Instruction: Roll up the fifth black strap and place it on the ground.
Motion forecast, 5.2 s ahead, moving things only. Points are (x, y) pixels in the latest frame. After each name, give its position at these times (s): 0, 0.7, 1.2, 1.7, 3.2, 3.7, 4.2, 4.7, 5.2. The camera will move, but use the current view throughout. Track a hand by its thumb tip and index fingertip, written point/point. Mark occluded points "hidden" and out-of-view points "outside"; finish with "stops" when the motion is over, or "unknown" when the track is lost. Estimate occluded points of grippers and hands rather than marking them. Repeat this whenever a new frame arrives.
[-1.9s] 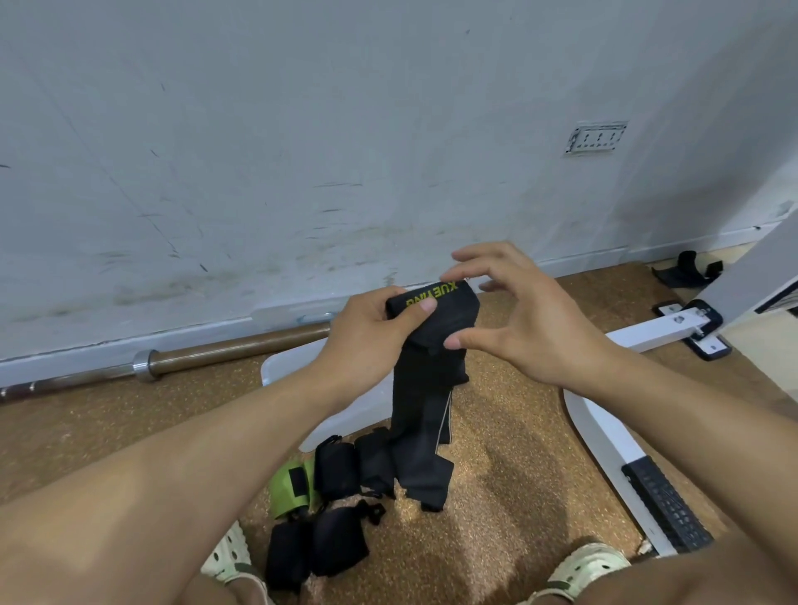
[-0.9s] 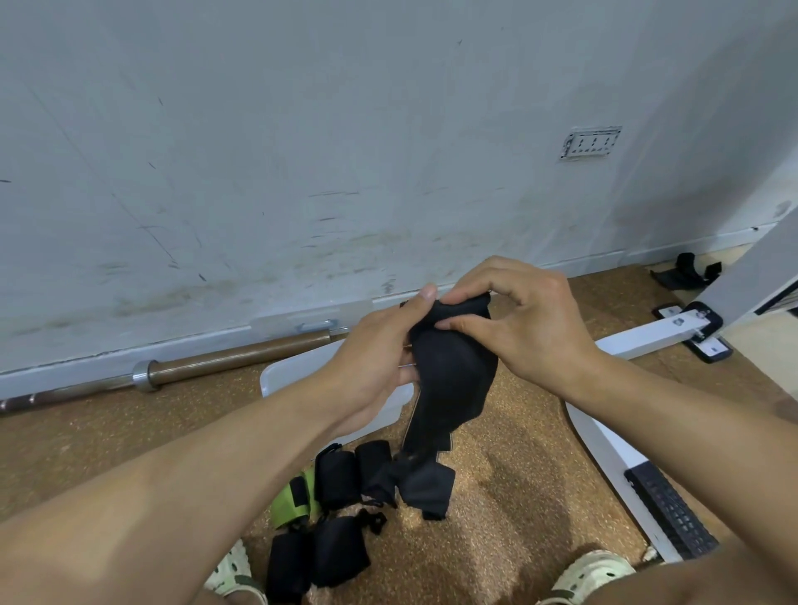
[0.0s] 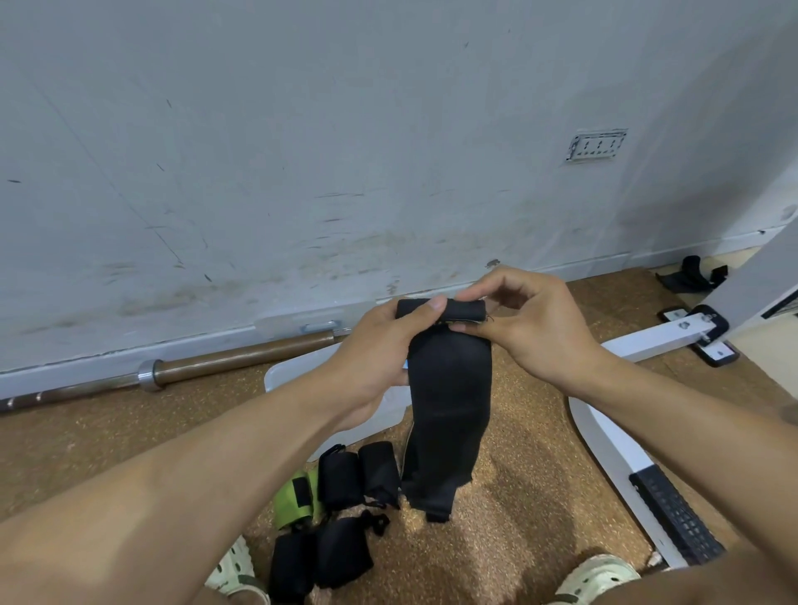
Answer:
black wrist wrap with yellow XUEYING logo: (446, 380) (447, 370) (437, 372) (442, 365) (432, 364) (444, 366) (435, 361) (444, 361) (435, 358)
left hand: (442, 297)/(453, 308) (452, 305)/(457, 303) (442, 336)/(437, 297) (432, 294)/(453, 309) (438, 336)/(431, 295) (446, 308)/(455, 304) (440, 336)/(434, 298) (446, 306)/(440, 302) (449, 328)/(440, 298)
right hand: (453, 326)/(460, 300) (466, 315)/(456, 283) (462, 323)/(448, 286) (449, 329)/(459, 295) (460, 323)/(449, 290) (457, 335)/(459, 286) (460, 317)/(444, 296) (461, 336)/(455, 288) (465, 316)/(445, 289)

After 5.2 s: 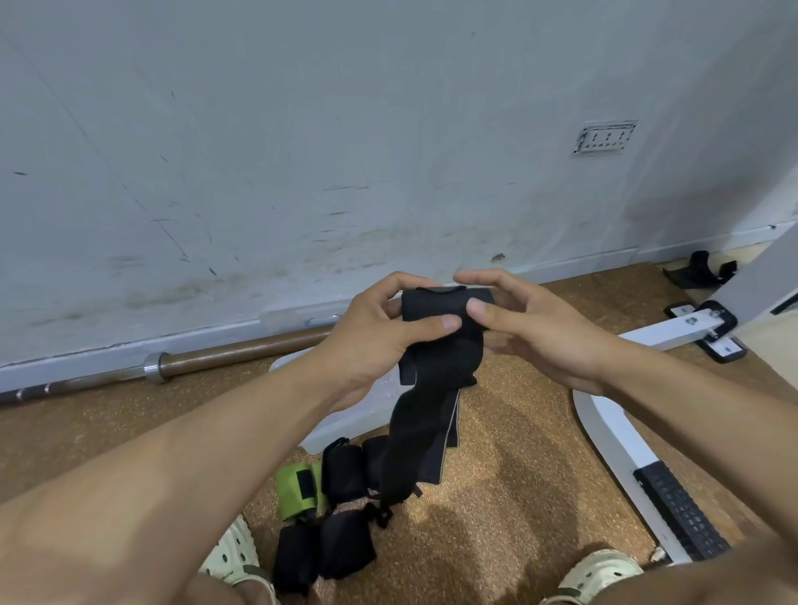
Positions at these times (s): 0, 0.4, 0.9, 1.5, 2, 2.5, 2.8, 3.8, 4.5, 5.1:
black wrist wrap with yellow XUEYING logo: (440, 352) (452, 351) (452, 353) (444, 362) (455, 351) (449, 355) (457, 341) (447, 356) (434, 353) (441, 341)
left hand: (455, 322)/(445, 291) (458, 330)/(435, 295) (445, 281)/(460, 305) (443, 306)/(450, 303) (453, 304)/(467, 306) (452, 323)/(448, 298) (452, 315)/(459, 301) (440, 293)/(464, 312) (430, 292)/(439, 311) (446, 317)/(405, 257)
right hand: (471, 309)/(451, 282) (470, 315)/(455, 275) (465, 327)/(462, 283) (465, 305)/(466, 267) (468, 317)/(457, 278) (464, 323)/(449, 288) (466, 324)/(462, 270) (467, 317)/(466, 267) (456, 341)/(440, 298) (459, 319)/(452, 282)

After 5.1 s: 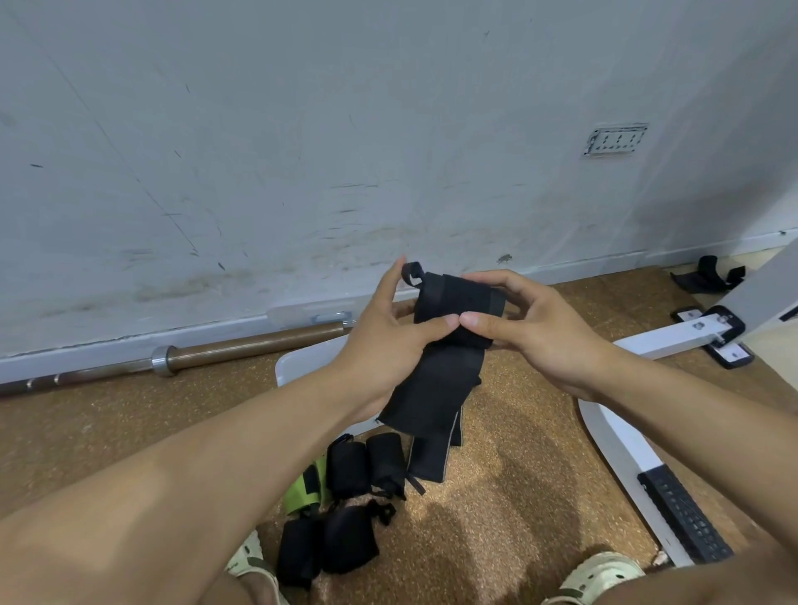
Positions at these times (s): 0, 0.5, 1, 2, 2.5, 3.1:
left hand: (457, 315)/(417, 255) (452, 311)/(454, 284) (451, 311)/(448, 283) (460, 336)/(452, 293) (414, 287)/(417, 302) (409, 299)/(409, 322)
right hand: (470, 318)/(463, 281) (470, 320)/(467, 275) (468, 331)/(465, 284) (474, 304)/(450, 305) (429, 337)/(443, 280) (423, 348)/(446, 289)

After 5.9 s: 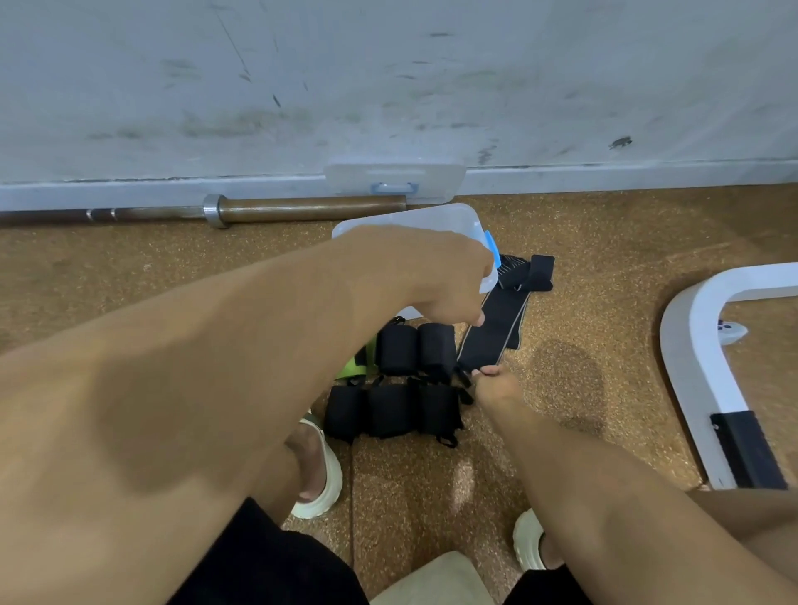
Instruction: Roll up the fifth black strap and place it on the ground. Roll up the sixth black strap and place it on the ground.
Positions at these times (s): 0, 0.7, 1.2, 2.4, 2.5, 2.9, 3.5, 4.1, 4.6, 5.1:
black strap with gray edging and striped end: (494, 322) (497, 310) (523, 314) (635, 286) (630, 279) (591, 261) (615, 279) (602, 270) (641, 354) (627, 335)
black strap with gray edging and striped end: (516, 334) (515, 316) (533, 316) (590, 363) (574, 347) (557, 325) (583, 346) (578, 349) (700, 400) (631, 365)
left hand: (488, 305)/(484, 262) (474, 310)/(486, 284) (520, 306)/(531, 278) (661, 251)/(647, 223) (647, 243)/(635, 229) (593, 217)/(583, 221) (665, 331)/(657, 250) (614, 201)/(590, 184) (602, 364)/(695, 274) (659, 307)/(716, 212)
right hand: (473, 371)/(479, 373) (481, 338)/(501, 334) (513, 327)/(532, 312) (699, 276)/(725, 228) (705, 267)/(721, 225) (697, 258)/(678, 215) (714, 218)/(688, 200) (603, 324)/(579, 295) (630, 321)/(598, 301) (636, 301)/(603, 287)

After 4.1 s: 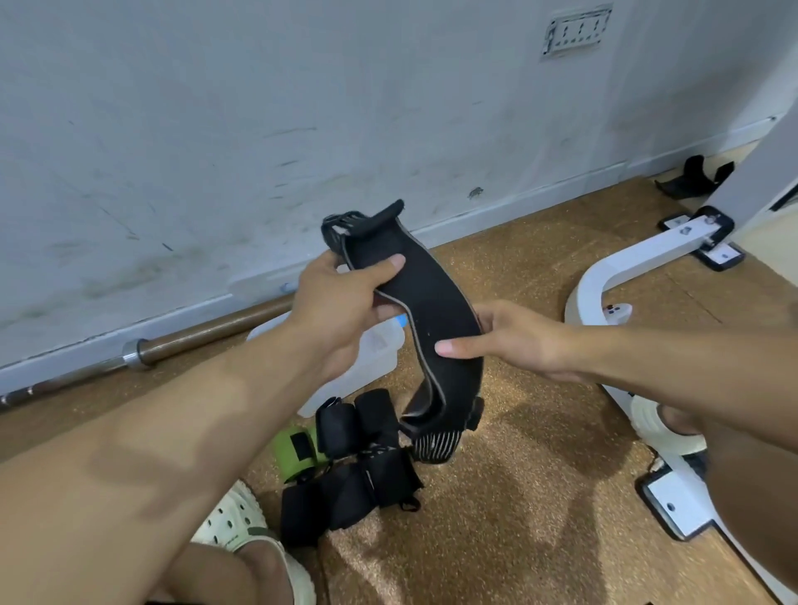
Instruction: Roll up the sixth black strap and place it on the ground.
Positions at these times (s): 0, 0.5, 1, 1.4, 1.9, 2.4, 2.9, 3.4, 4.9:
black strap with gray edging and striped end: (430, 312) (493, 368) (472, 357) (422, 388) (418, 347) (429, 359) (431, 334) (455, 351) (444, 332)
black strap with gray edging and striped end: (443, 380) (554, 390) (492, 379) (497, 368) (497, 359) (524, 328) (511, 384) (536, 372) (534, 348)
left hand: (400, 263)/(387, 254) (450, 389)/(483, 296) (461, 331)/(464, 252) (380, 308)/(359, 273) (419, 293)/(379, 279) (443, 321)/(411, 280) (407, 288)/(372, 241) (449, 369)/(436, 260) (429, 278)/(383, 257)
right hand: (434, 357)/(427, 336) (475, 343)/(451, 334) (468, 327)/(449, 322) (482, 335)/(464, 317) (470, 336)/(462, 304) (484, 270)/(483, 267) (452, 341)/(456, 307) (450, 314)/(456, 320) (473, 300)/(472, 300)

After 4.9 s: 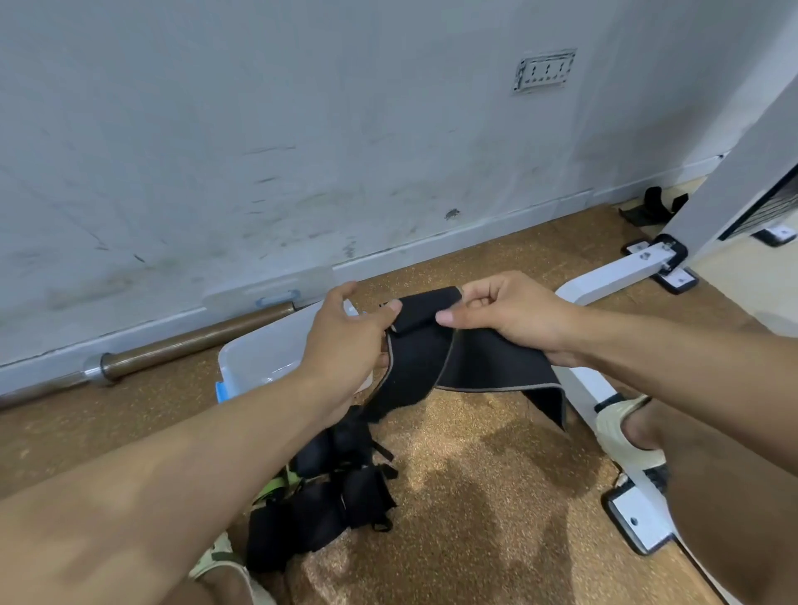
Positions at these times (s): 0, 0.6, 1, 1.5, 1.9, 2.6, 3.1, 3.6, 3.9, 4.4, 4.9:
black strap with gray edging and striped end: (414, 349) (426, 335) (398, 341) (407, 346) (425, 348) (388, 405) (323, 377) (361, 335) (401, 326) (398, 338) (393, 320)
black strap with gray edging and striped end: (499, 365) (500, 383) (485, 373) (498, 377) (494, 351) (431, 335) (395, 306) (471, 339) (460, 361) (457, 316) (481, 384)
left hand: (401, 297)/(358, 275) (420, 313)/(386, 286) (406, 283)/(370, 274) (392, 287)/(359, 258) (424, 313)/(396, 269) (392, 301)/(344, 275) (335, 280)/(290, 263) (359, 265)/(335, 243) (388, 273)/(387, 259) (402, 268)/(389, 246) (388, 250)/(366, 233)
right hand: (442, 319)/(441, 319) (420, 324)/(410, 312) (443, 295)/(426, 301) (437, 296)/(423, 301) (465, 245)/(451, 273) (434, 315)/(438, 271) (443, 296)/(443, 273) (467, 271)/(475, 254) (445, 322)/(447, 263) (451, 269)/(449, 279) (429, 301)/(431, 309)

